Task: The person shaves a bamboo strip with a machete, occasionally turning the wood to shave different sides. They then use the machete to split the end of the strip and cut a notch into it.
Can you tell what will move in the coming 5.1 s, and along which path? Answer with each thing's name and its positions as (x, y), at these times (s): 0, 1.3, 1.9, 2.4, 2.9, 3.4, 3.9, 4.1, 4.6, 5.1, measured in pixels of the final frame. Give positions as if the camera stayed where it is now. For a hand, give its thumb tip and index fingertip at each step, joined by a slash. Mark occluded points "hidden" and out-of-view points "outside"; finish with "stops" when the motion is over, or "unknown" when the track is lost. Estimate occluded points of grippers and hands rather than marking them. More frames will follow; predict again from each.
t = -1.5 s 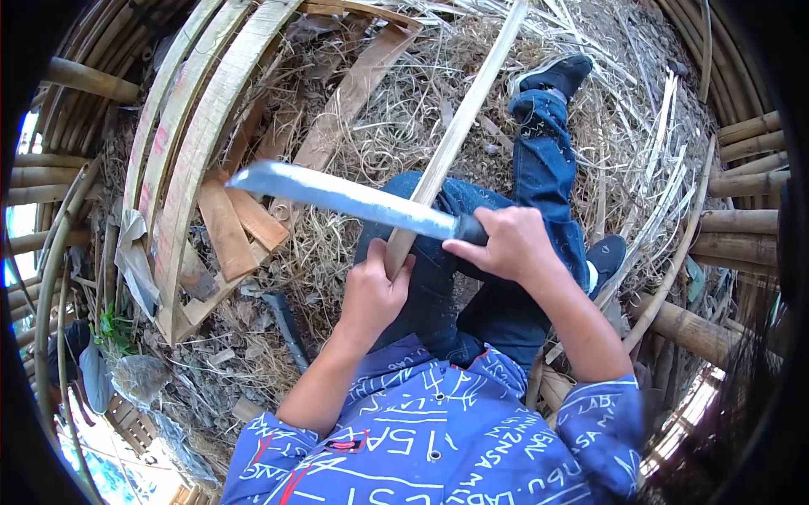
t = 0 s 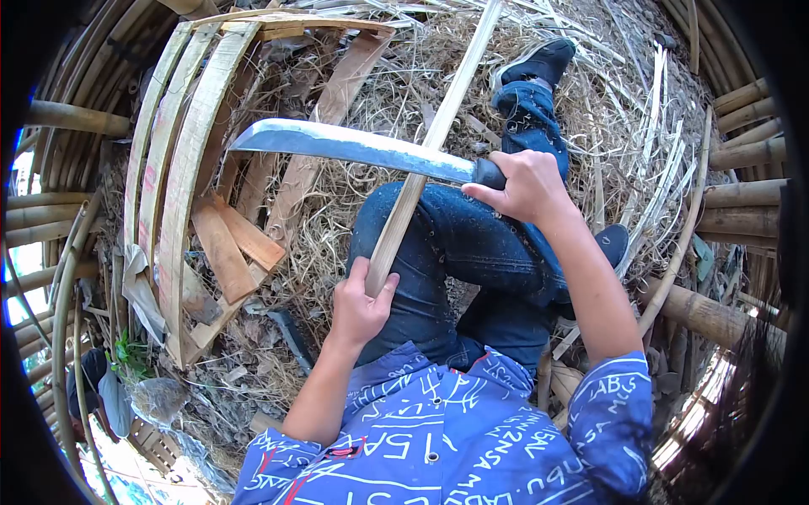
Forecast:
machete with dark handle: (377, 151) (491, 40) (518, 35) (550, 31) (568, 30) (581, 54) (575, 96) (527, 104) (427, 128) (421, 126)
long pale bamboo strip: (440, 129) (461, 113) (497, 105) (518, 95) (536, 107) (549, 112) (546, 112) (528, 111) (515, 147) (447, 202)
left hand: (395, 271)/(373, 274) (394, 276)/(373, 279) (397, 281)/(376, 283) (399, 282)/(376, 283) (403, 285)/(379, 282) (399, 283)/(374, 283) (407, 282)/(377, 283) (407, 286)/(380, 287) (402, 313)/(378, 295) unknown
right hand: (462, 187)/(504, 174) (555, 115)/(582, 126) (567, 110)/(588, 121) (588, 99)/(614, 116) (601, 96)/(619, 114) (611, 119)/(630, 141) (581, 168)/(586, 185) (512, 190)/(512, 208) (446, 215)/(470, 210) (440, 208)/(467, 206)

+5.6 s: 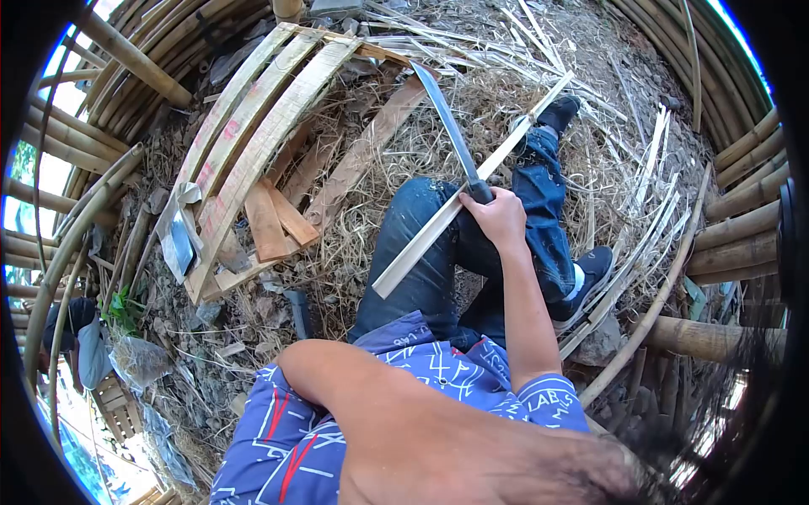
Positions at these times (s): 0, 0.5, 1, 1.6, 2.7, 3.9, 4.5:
machete with dark handle: (455, 136) (454, 138) (455, 140) (457, 142) (512, 102) (449, 169) (395, 196)
long pale bamboo strip: (474, 186) (477, 179) (476, 179) (504, 159) (511, 118) (489, 156) (489, 148)
left hand: outside outside (530, 365)/(516, 327) (432, 243)/(428, 242) (428, 244)/(421, 244) (424, 246)/(425, 240) (416, 238)/(410, 240)
right hand: (464, 193)/(481, 196) (459, 195)/(479, 197) (463, 192)/(483, 200) (463, 197)/(485, 202) (527, 156)/(544, 172) (479, 215)/(502, 224) (446, 238)/(470, 239)

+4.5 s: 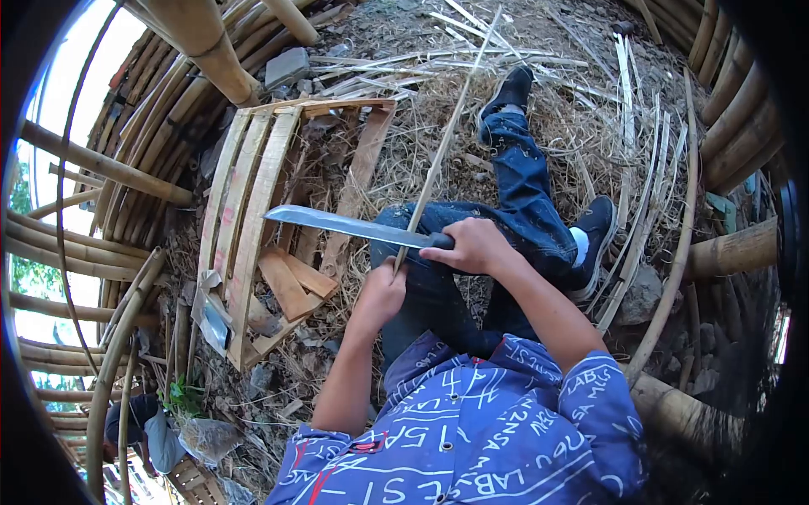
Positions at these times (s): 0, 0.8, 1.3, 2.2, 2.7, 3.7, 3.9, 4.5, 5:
machete with dark handle: (369, 230) (391, 166) (461, 119) (407, 170) (401, 169) (404, 157) (415, 149) (451, 164) (482, 135)
long pale bamboo strip: (441, 154) (428, 155) (453, 147) (443, 118) (437, 113) (451, 120) (456, 120) (465, 104) (480, 110)
left hand: (403, 260)/(402, 264) (405, 257)/(403, 264) (410, 259)/(403, 263) (402, 265)/(401, 270) (399, 264)/(401, 273) (407, 270)/(404, 274) (407, 268)/(405, 272) (411, 270)/(411, 276) (412, 272)/(412, 278)
right hand: (424, 251)/(455, 244) (437, 180)/(471, 179) (491, 150)/(517, 162) (453, 198)/(487, 197) (452, 189)/(489, 181) (450, 204)/(471, 203) (461, 189)/(477, 201) (470, 240)/(478, 244) (507, 181)/(499, 204)

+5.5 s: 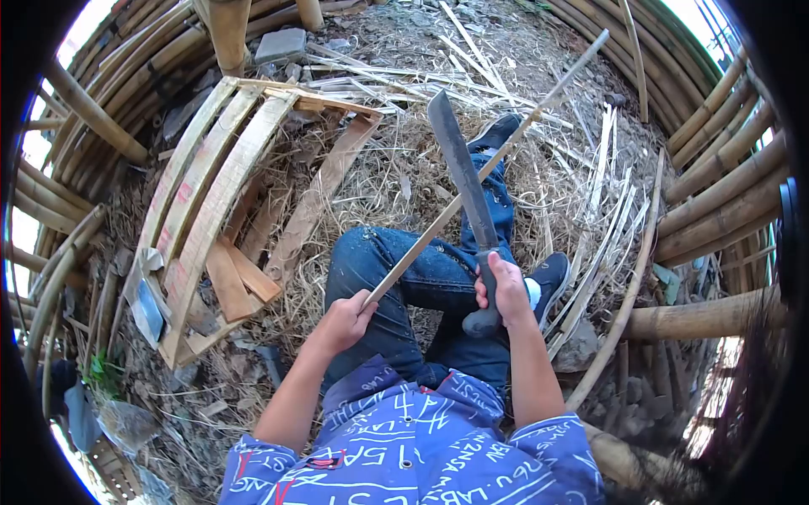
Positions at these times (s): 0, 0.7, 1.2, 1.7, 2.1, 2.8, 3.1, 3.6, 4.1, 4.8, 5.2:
machete with dark handle: (470, 193) (490, 199) (481, 215) (485, 221) (480, 228) (482, 232) (486, 240) (524, 227) (482, 248) (479, 257) (477, 248)
long pale bamboo strip: (487, 169) (492, 186) (492, 194) (493, 202) (489, 199) (490, 205) (492, 216) (483, 204) (480, 206) (473, 214) (467, 209)
right hand: (494, 246)/(480, 269) (512, 249)/(496, 267) (504, 266)/(489, 287) (511, 268)/(496, 289) (505, 273)/(490, 297) (512, 278)/(500, 302) (512, 288)/(499, 313) (541, 274)/(523, 296) (514, 294)/(499, 318) (511, 301)/(494, 328) (507, 298)/(493, 320)

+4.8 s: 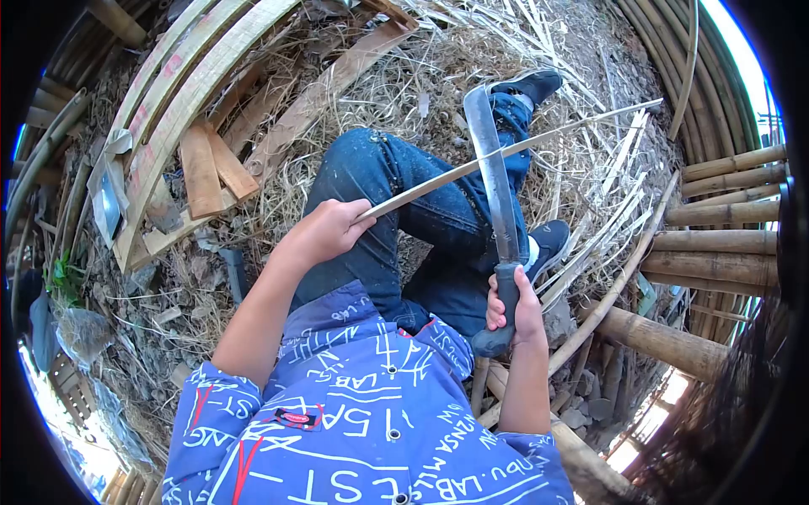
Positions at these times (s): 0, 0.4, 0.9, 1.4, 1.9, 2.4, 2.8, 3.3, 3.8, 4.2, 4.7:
machete with dark handle: (499, 199) (500, 189) (492, 175) (499, 189) (492, 184) (489, 179) (489, 185) (487, 182) (505, 180) (554, 208) (526, 199)
long pale bamboo strip: (509, 150) (505, 142) (501, 136) (507, 157) (506, 152) (502, 148) (500, 152) (502, 156) (511, 142) (549, 128) (502, 173)
left hand: (373, 217)/(362, 218) (377, 216)/(363, 215) (376, 216)/(363, 214) (374, 218)/(365, 214) (375, 218)/(364, 216) (376, 217)/(361, 217) (375, 219)/(362, 216) (373, 222)/(362, 218) (374, 216)/(364, 215) (445, 250)/(436, 251) (464, 282)/(469, 277)
right hand: (522, 258)/(495, 282) (519, 253)/(496, 273) (505, 238)/(482, 255) (517, 242)/(489, 265) (515, 233)/(485, 256) (512, 229)/(481, 252) (513, 233)/(492, 258) (517, 235)/(493, 264) (521, 245)/(500, 262) (503, 249)/(498, 259) (479, 260)/(485, 269)

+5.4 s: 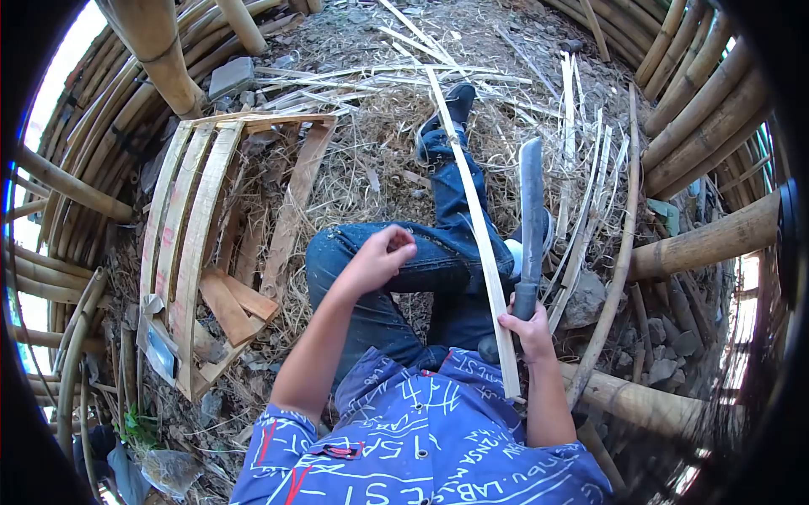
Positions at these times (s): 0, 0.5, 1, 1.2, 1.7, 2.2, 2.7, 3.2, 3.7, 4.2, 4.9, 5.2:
machete with dark handle: (532, 237) (501, 264) (515, 269) (509, 261) (506, 264) (517, 268) (572, 278) (521, 272) (505, 272) (506, 268) (494, 264) (494, 267)
long pale bamboo strip: (478, 221) (478, 232) (474, 235) (465, 232) (465, 229) (470, 228) (485, 160) outside hidden outside (334, 286) (331, 292)
left hand: (414, 245)/(413, 242) (469, 193)/(462, 193) (459, 185)/(455, 195) (446, 179)/(445, 190) (376, 163)/(358, 155) (455, 194)/(458, 189) (422, 105)/(424, 98) outside unknown
right hand: (498, 314)/(510, 299) (494, 354)/(503, 337) (500, 350)/(509, 332) (496, 344)/(506, 327) (498, 347)/(507, 331) (506, 354)/(517, 336) (561, 341)/(564, 332) (524, 347)/(529, 336) (511, 352)/(516, 339) (507, 353)/(513, 338) (496, 336)/(502, 322) (495, 334)/(500, 322)

